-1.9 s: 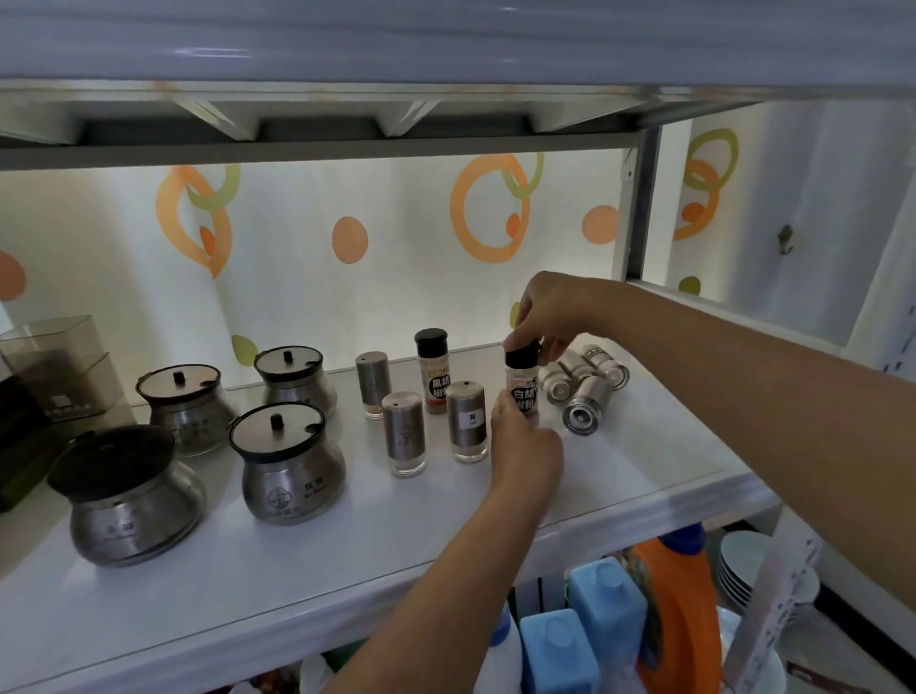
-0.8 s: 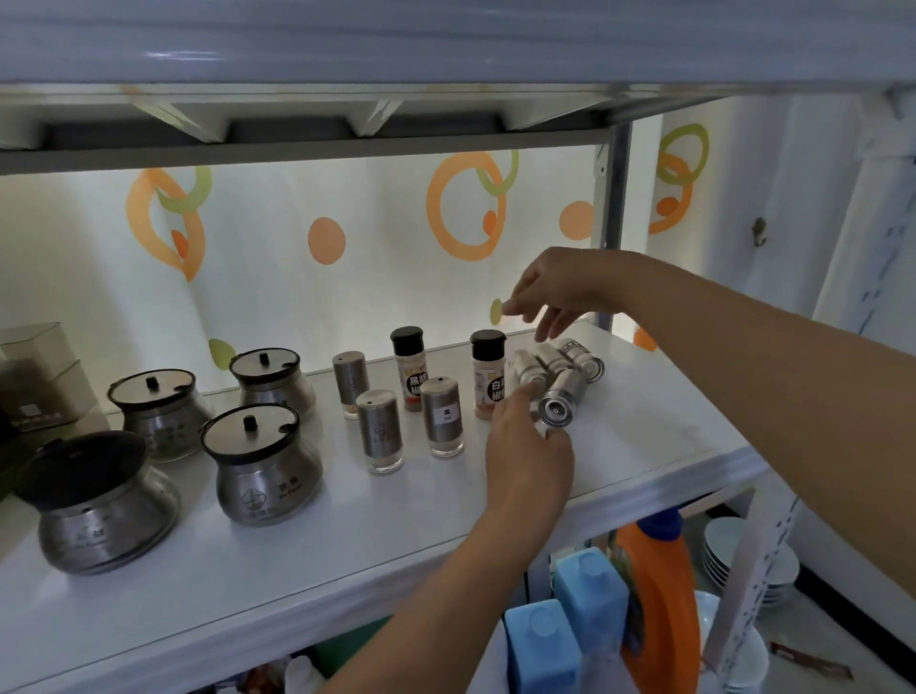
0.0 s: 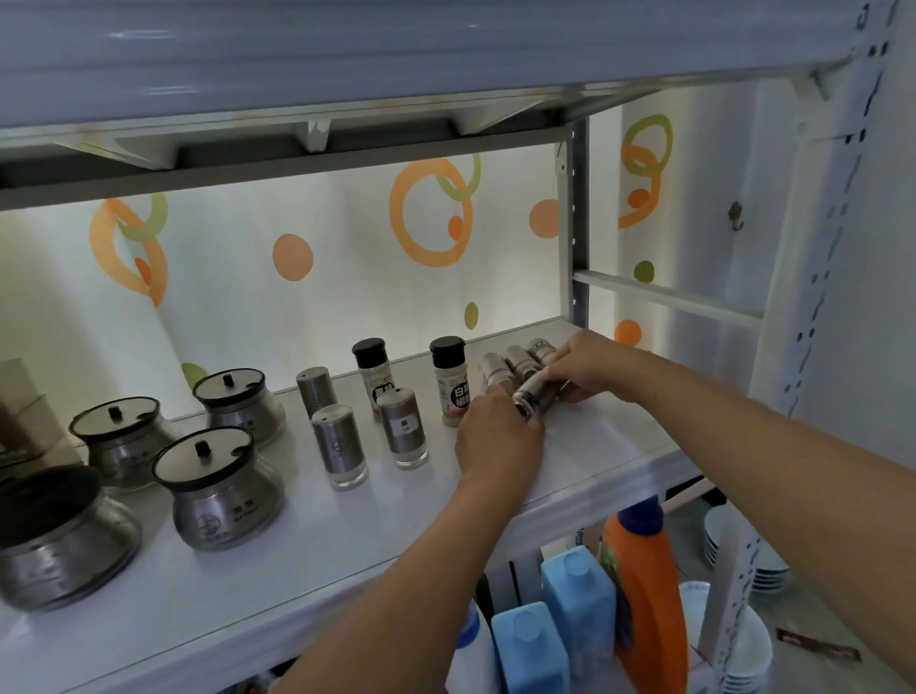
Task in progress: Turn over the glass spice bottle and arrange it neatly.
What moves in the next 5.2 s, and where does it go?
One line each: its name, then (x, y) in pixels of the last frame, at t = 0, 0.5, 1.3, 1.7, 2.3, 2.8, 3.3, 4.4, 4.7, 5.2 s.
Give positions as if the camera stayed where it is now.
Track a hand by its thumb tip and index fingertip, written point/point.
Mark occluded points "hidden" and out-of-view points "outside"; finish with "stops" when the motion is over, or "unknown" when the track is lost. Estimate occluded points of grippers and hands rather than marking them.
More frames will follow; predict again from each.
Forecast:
steel-sleeved glass spice shaker: (535, 392) (514, 383) (490, 406) (495, 404) stops
steel-sleeved glass spice shaker with white label: (498, 373) (498, 373) (498, 373) (498, 373) (498, 373) (498, 373) (498, 373) (491, 366) (517, 375) (535, 386)
left hand: (530, 405)/(507, 398) (518, 410)/(496, 391) (509, 416)/(485, 407) (507, 420)/(489, 407) (507, 424)/(488, 411) (506, 426)/(489, 413) (447, 300)/(466, 272) (462, 321)/(464, 315) (504, 325)/(500, 322) (534, 354)/(517, 352)
right hand: (550, 379)/(550, 377) (523, 363)/(507, 352) (486, 379)/(463, 369) (465, 384)/(480, 377) (477, 383)/(486, 380) (476, 381)/(486, 379) (504, 308)/(521, 315) (476, 360)/(491, 348) (505, 365)/(502, 346) (537, 382)/(521, 345)

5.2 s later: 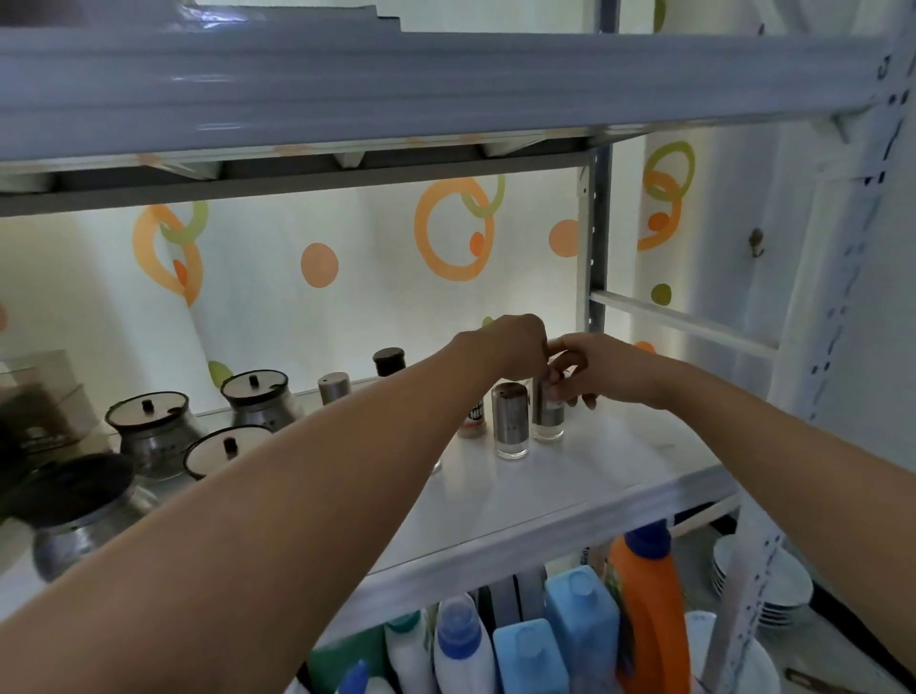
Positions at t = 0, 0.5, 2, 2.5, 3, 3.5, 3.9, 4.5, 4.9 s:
steel-sleeved glass spice shaker with dark label: (567, 383) (567, 383) (567, 383) (561, 380) (569, 359) (584, 367) stops
left hand: (550, 372)/(533, 369) (562, 383)/(536, 375) (544, 315)/(541, 328) (545, 312)/(542, 326) (536, 311)/(539, 312) (563, 336)/(569, 342) (568, 343)/(574, 346) (525, 309)/(529, 305) (487, 309)/(497, 309)
right hand: (551, 400)/(537, 363) (547, 419)/(546, 375) (557, 358)/(578, 365) (541, 369)/(561, 377) (565, 355)/(565, 356) (576, 356)/(570, 338) (576, 355)/(569, 336) (560, 333)/(549, 298) (506, 356)/(524, 336)

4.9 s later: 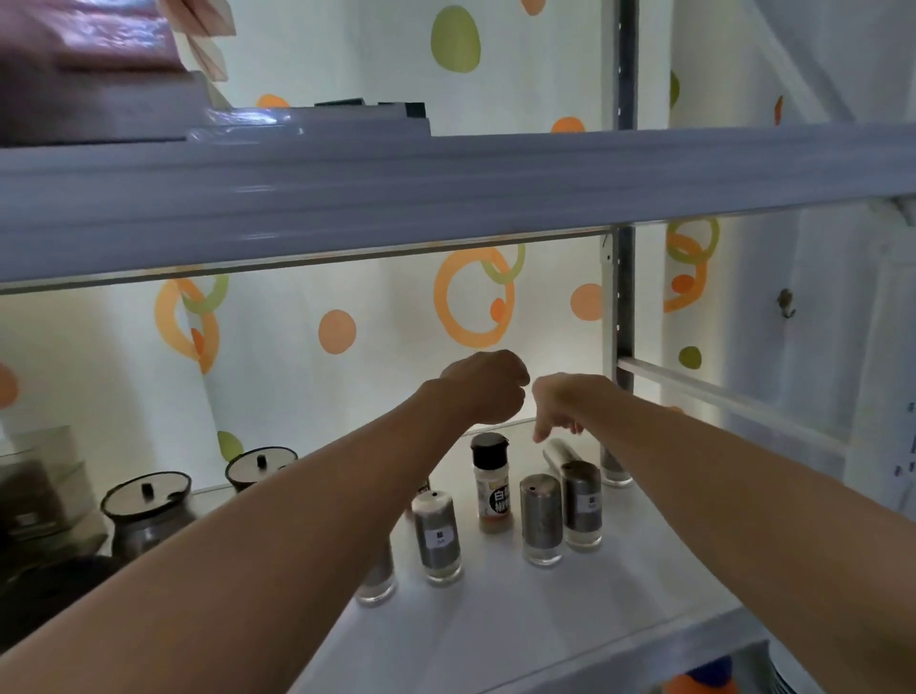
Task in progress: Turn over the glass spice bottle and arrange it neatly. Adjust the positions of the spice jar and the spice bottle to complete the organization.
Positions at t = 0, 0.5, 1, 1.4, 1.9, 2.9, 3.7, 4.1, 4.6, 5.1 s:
steel-sleeved glass spice shaker: (558, 455) (562, 459) (566, 408) (572, 379) (590, 375) (641, 497) (626, 506) (626, 506) hidden hidden
round steel spice jar with silver lid: (226, 576) (226, 576) (226, 576) (226, 576) (226, 576) (226, 576) (226, 576) (226, 576) (226, 576) (226, 602)
left hand: (513, 388)/(524, 386) (514, 406)/(512, 396) (573, 392)/(550, 394) (571, 378)/(567, 361) (594, 345)/(577, 341) (638, 467)/(624, 455) (611, 406)/(621, 388) (256, 686)/(284, 617) (25, 660)/(36, 597) outside/(181, 616)
right hand: (533, 435)/(552, 412) (535, 459)/(549, 440) (548, 380)/(562, 368) (577, 378)/(584, 354) (576, 409)/(589, 384) (626, 505)/(633, 467) (664, 464)/(674, 431) (347, 646)/(329, 618) (155, 579)/(203, 477) (171, 616)/(206, 505)

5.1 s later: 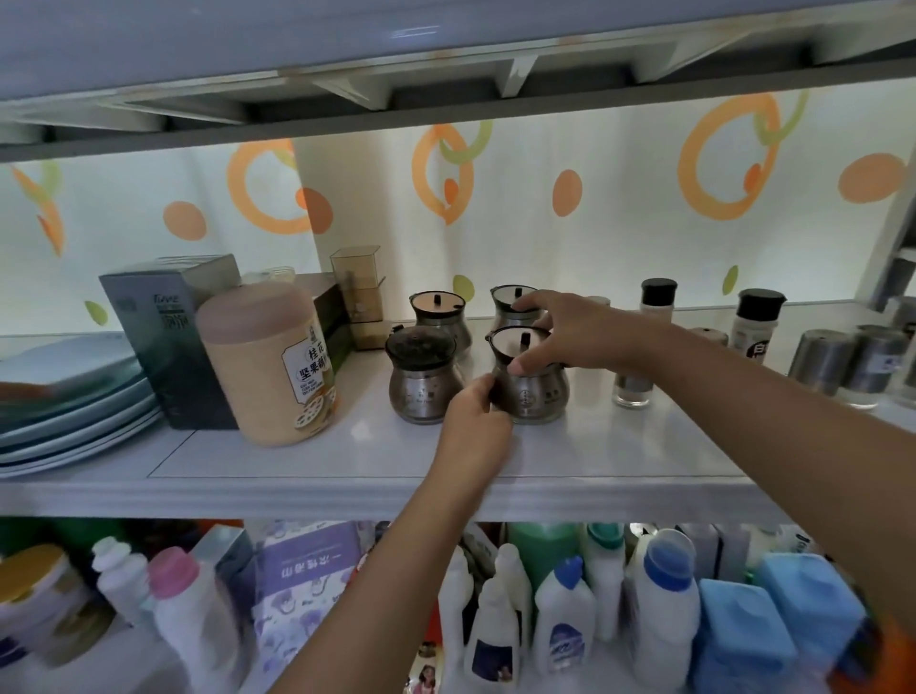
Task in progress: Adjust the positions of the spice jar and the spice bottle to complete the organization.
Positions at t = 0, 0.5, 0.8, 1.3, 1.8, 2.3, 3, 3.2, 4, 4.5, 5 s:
round steel spice jar with silver lid: (528, 375) (505, 376) stops
round steel spice jar with silver lid: (514, 308) (514, 308) (514, 308) (514, 308) (514, 308) (514, 308) (514, 308) (514, 308) (521, 313) (514, 320) (500, 321)
left hand: (497, 427)/(507, 373) (463, 426)/(472, 378) (404, 394)/(387, 350) (451, 398)/(368, 345) (390, 247)/(408, 275) (385, 275)/(401, 300) (385, 276)/(400, 296) (409, 234)/(427, 263) (471, 252)/(479, 274) (471, 259)/(483, 288) (467, 266)/(475, 293)
right hand: (510, 367)/(511, 304) (485, 373)/(490, 311) (486, 360)/(494, 300) (484, 357)/(496, 302) (426, 282)/(444, 257) (409, 316)/(427, 291) (400, 315)/(412, 276) (434, 285)/(443, 255) (500, 309)/(518, 283) (517, 324)/(502, 282) (502, 326)/(485, 286)

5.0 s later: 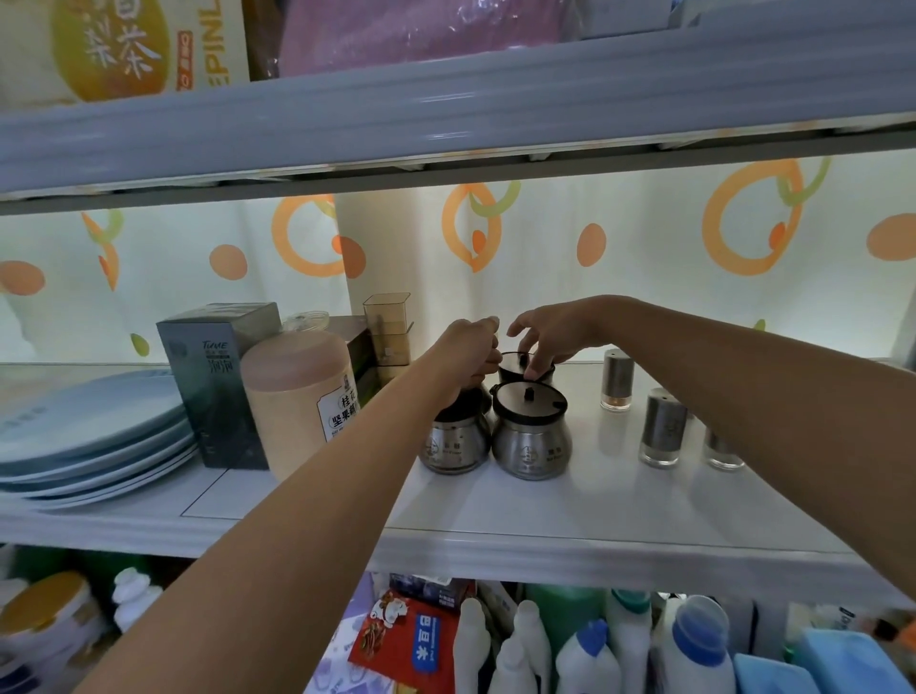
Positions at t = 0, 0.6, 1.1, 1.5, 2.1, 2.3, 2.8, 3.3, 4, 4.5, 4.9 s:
steel-sleeved glass spice shaker: (663, 428) (663, 428) (663, 428) (664, 426) (608, 434) (608, 435) (594, 434) stops
steel-sleeved glass spice shaker: (617, 379) (617, 379) (617, 379) (617, 379) (617, 379) (617, 379) (617, 379) (617, 379) (617, 379) (615, 383) (597, 389)
left hand: (495, 321)/(502, 346) (555, 287)/(569, 302) (640, 426)/(653, 413) (659, 417)/(692, 417) (603, 432)/(625, 433) (599, 445)/(627, 455) (601, 446)/(619, 446) (592, 450)/(614, 444) (612, 304)/(617, 334) (603, 288)/(605, 345) (588, 291)/(590, 357)
right hand: (527, 378)/(510, 336) (586, 285)/(579, 286) (714, 456)/(711, 414) (685, 454)/(665, 406) (642, 463)/(632, 419) (643, 469)/(634, 428) (638, 473)/(629, 429) (648, 473)/(638, 426) (609, 340)/(619, 331) (599, 368)/(611, 356) (582, 379)/(589, 370)

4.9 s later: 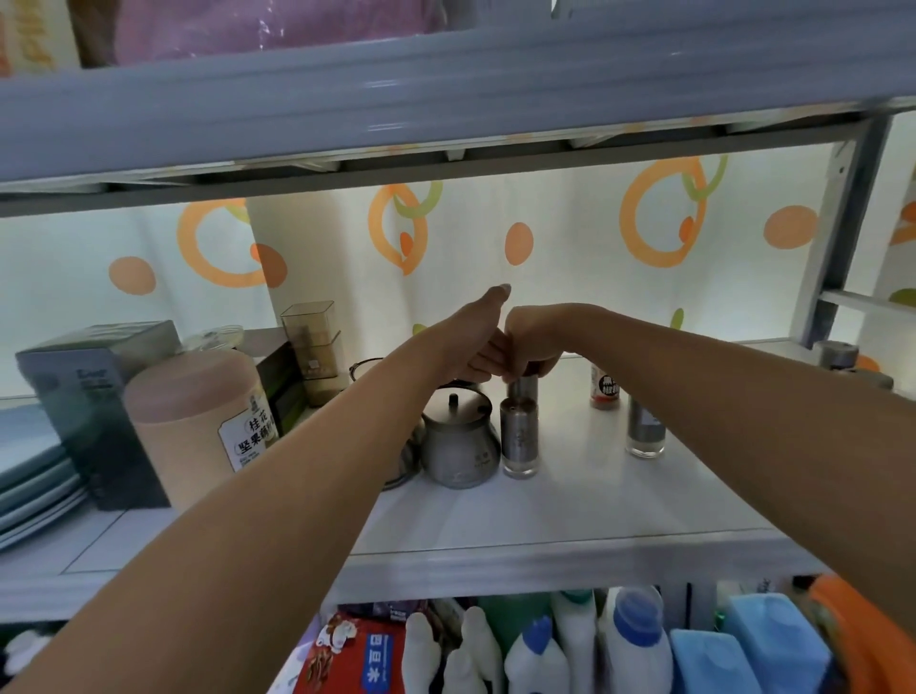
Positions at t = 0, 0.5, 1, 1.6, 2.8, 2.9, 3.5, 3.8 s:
steel-sleeved glass spice shaker: (522, 389) (505, 398) (507, 395) stops
steel-sleeved glass spice shaker with white label: (647, 425) (647, 425) (647, 425) (647, 425) (650, 419) (648, 419) (592, 415) (564, 405)
left hand: (506, 291)/(514, 357) (493, 295)/(500, 360) (494, 298)/(504, 357) (496, 288)/(509, 346) (646, 433)/(672, 415) (648, 429)/(667, 408) (613, 447)/(615, 410) (578, 410)/(571, 404)
right hand: (509, 379)/(515, 370) (492, 383)/(494, 376) (493, 380)/(498, 370) (504, 362)/(517, 360) (686, 451)/(674, 405) (682, 454)/(660, 408) (617, 453)/(603, 408) (583, 438)/(562, 410)

